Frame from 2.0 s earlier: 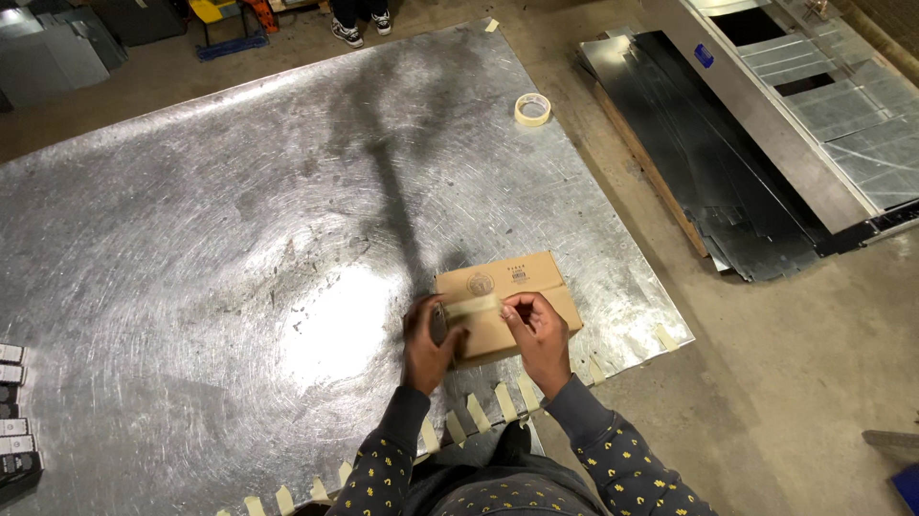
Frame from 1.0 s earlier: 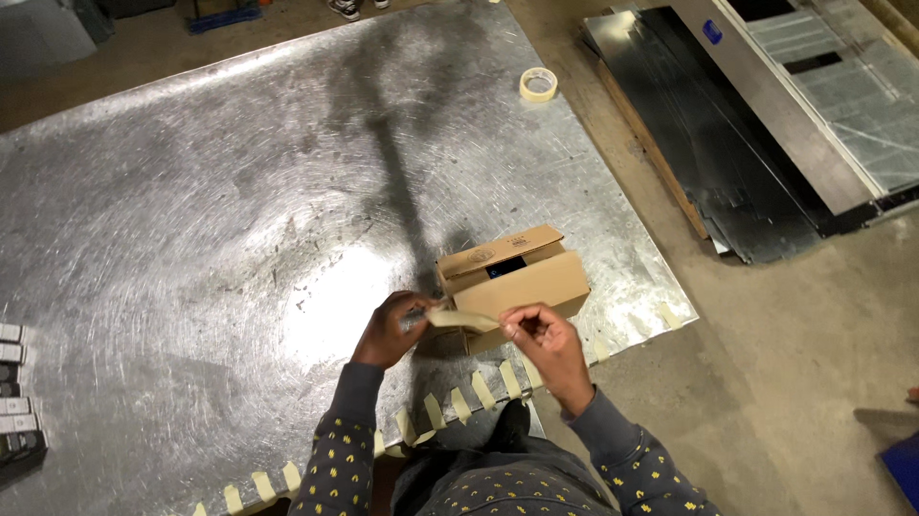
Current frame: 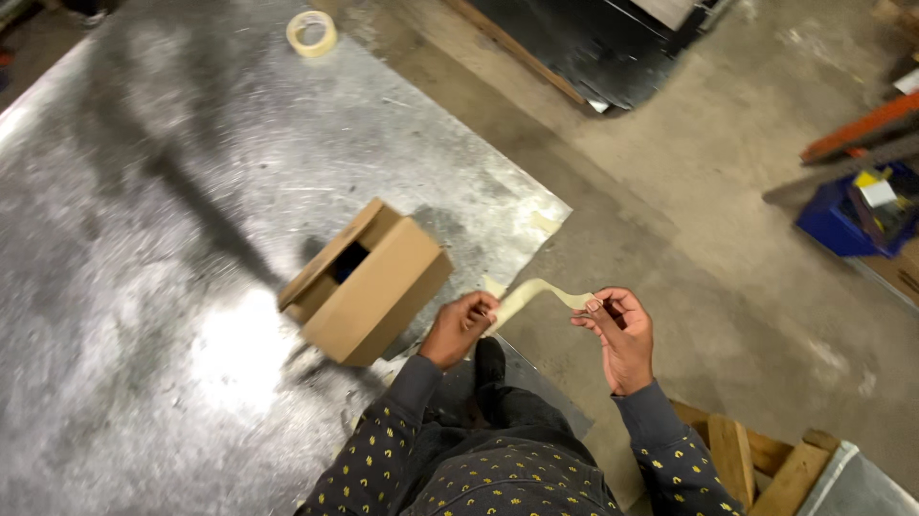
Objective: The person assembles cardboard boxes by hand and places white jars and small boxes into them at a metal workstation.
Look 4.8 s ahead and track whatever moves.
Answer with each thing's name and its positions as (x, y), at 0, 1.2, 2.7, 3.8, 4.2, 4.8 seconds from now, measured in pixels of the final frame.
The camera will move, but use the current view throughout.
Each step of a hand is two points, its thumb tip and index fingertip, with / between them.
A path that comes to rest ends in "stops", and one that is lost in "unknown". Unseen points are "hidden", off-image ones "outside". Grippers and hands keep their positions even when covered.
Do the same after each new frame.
brown cardboard box: (366, 284) (366, 284) (379, 296) (383, 282) (391, 295) (391, 295)
blue jar with white lid: (347, 293) (347, 293) (347, 293) (374, 306) (267, 381) outside
left hand: (495, 317)/(496, 307) (509, 270)/(501, 251) (375, 330)/(345, 290) (350, 345)/(334, 321) (326, 373)/(259, 350) outside
right hand: (591, 301)/(597, 298) (555, 328)/(563, 330) (411, 314)/(400, 303) (399, 305)/(398, 274) (355, 356)/(309, 304) outside

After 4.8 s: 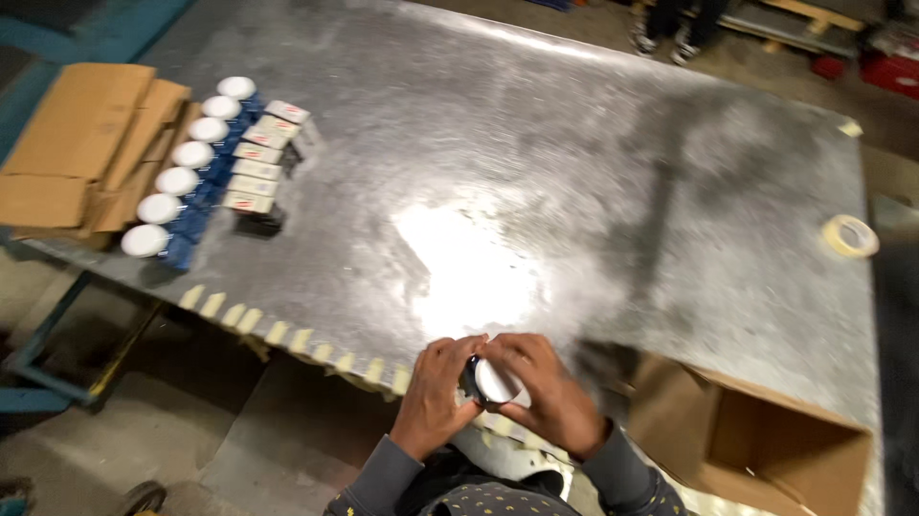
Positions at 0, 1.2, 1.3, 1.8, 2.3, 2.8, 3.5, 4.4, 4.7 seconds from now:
brown cardboard box: (750, 441) (750, 441) (750, 441) (750, 441) (750, 441) (750, 441) (750, 441) (779, 429) (749, 422)
blue jar with white lid: (491, 380) (147, 282) (150, 278) (146, 267) (140, 264) (140, 264) hidden hidden hidden
masking tape strip: hidden hidden hidden hidden hidden hidden hidden (844, 438) (795, 415)
left hand: (479, 397)/(486, 343) (191, 289)/(140, 281) (194, 285)/(146, 275) (187, 275)/(139, 264) (197, 279)/(122, 296) (456, 342)/(457, 311) (641, 467)/(641, 403) (684, 341)/(694, 339) (676, 346)/(666, 348)
right hand: (489, 404)/(481, 349) (474, 416)/(469, 370) (470, 415)/(473, 371) (474, 420)/(482, 386) (476, 431)/(484, 391) (498, 464)/(513, 425) outside (911, 512)/(894, 459) (822, 469)/(836, 449)

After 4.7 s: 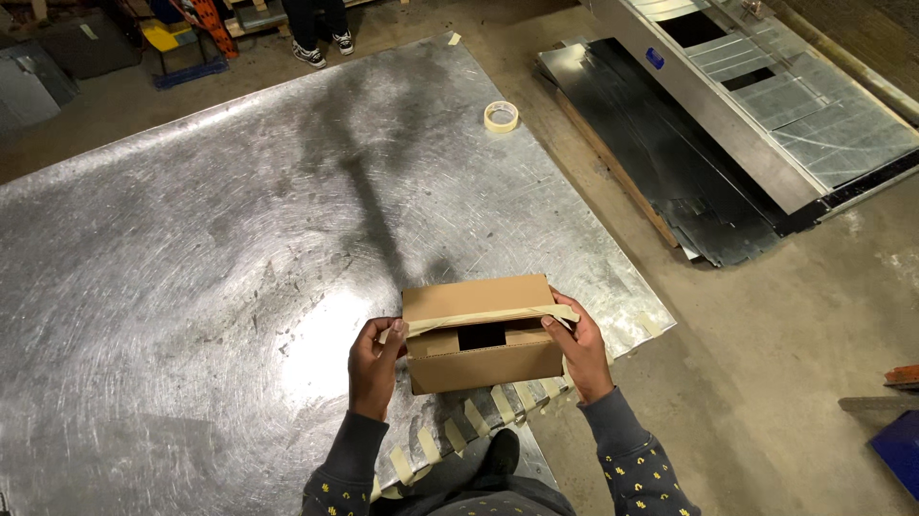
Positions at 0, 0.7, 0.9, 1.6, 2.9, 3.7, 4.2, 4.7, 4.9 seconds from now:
brown cardboard box: (481, 334) (469, 326) (460, 316) (464, 313) (464, 313) (464, 313) (464, 313) (454, 332) (450, 340)
masking tape strip: (477, 317) (508, 296) (532, 300) (674, 477) (638, 367) (629, 362) stops
left hand: (400, 324)/(403, 328) (477, 318)/(469, 321) (523, 340)/(521, 333) (610, 411)/(602, 404) (617, 346)/(610, 331) (604, 335)/(613, 312) (503, 316)/(496, 309) (414, 342)/(438, 310) (429, 344)/(432, 347)
right hand: (543, 321)/(546, 296) (487, 333)/(517, 304) (509, 312)/(513, 302) (635, 390)/(600, 374) (643, 403)/(643, 405) (608, 457)/(606, 459) (589, 367)/(581, 364) (504, 336)/(483, 327) (479, 353)/(466, 349)

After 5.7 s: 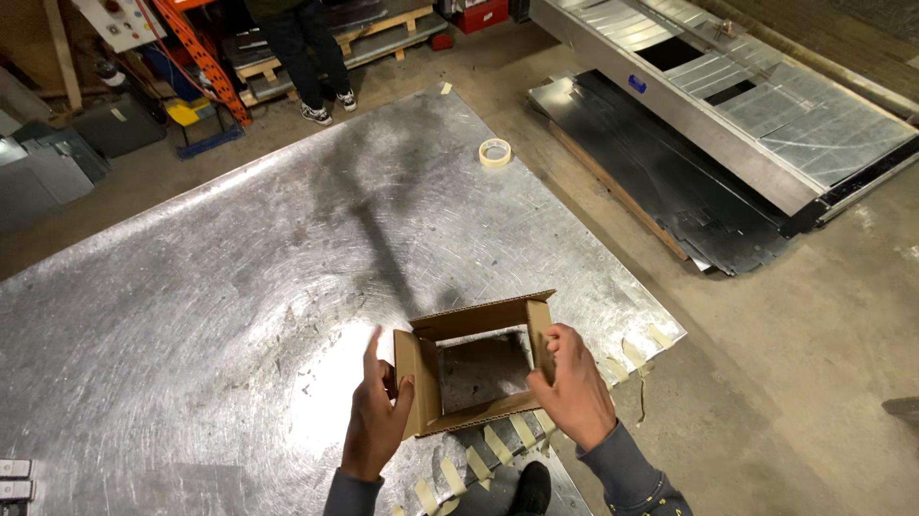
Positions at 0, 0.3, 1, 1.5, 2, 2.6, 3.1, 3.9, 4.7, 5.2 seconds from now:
brown cardboard box: (477, 365) (498, 375) (476, 399) (433, 432) (322, 498) outside outside outside outside outside
left hand: (407, 379)/(376, 326) (433, 403)/(429, 355) (460, 477)/(464, 454) (349, 490)/(331, 477) outside outside outside outside outside outside
right hand: (536, 373)/(549, 336) (564, 357)/(576, 332) (502, 426)/(508, 421) (463, 452)/(464, 444) (377, 480)/(370, 455) outside outside outside outside outside

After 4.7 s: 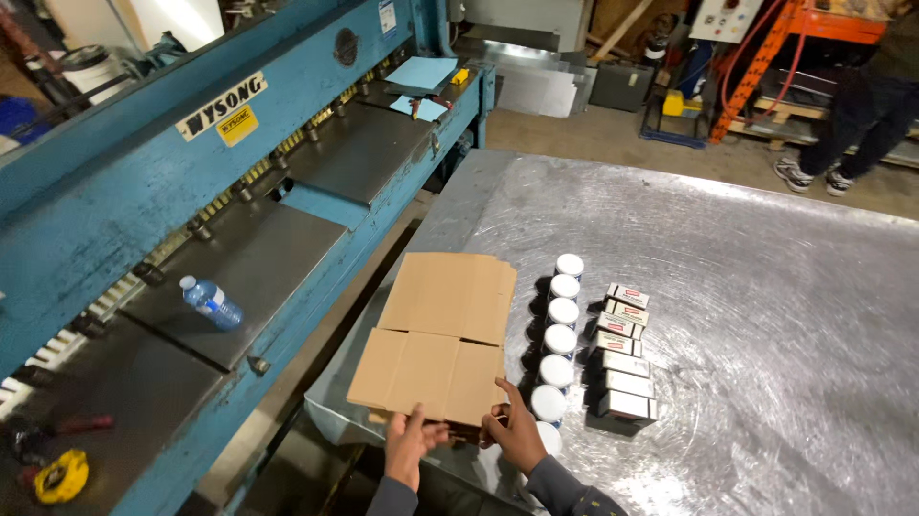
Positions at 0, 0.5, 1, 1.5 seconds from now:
left hand: (420, 403)/(417, 407) (409, 398)/(406, 388) (445, 406)/(447, 399) (505, 434)/(510, 440)
right hand: (486, 413)/(498, 378) (489, 414)/(506, 388) (501, 419)/(514, 397) (564, 455)/(560, 441)

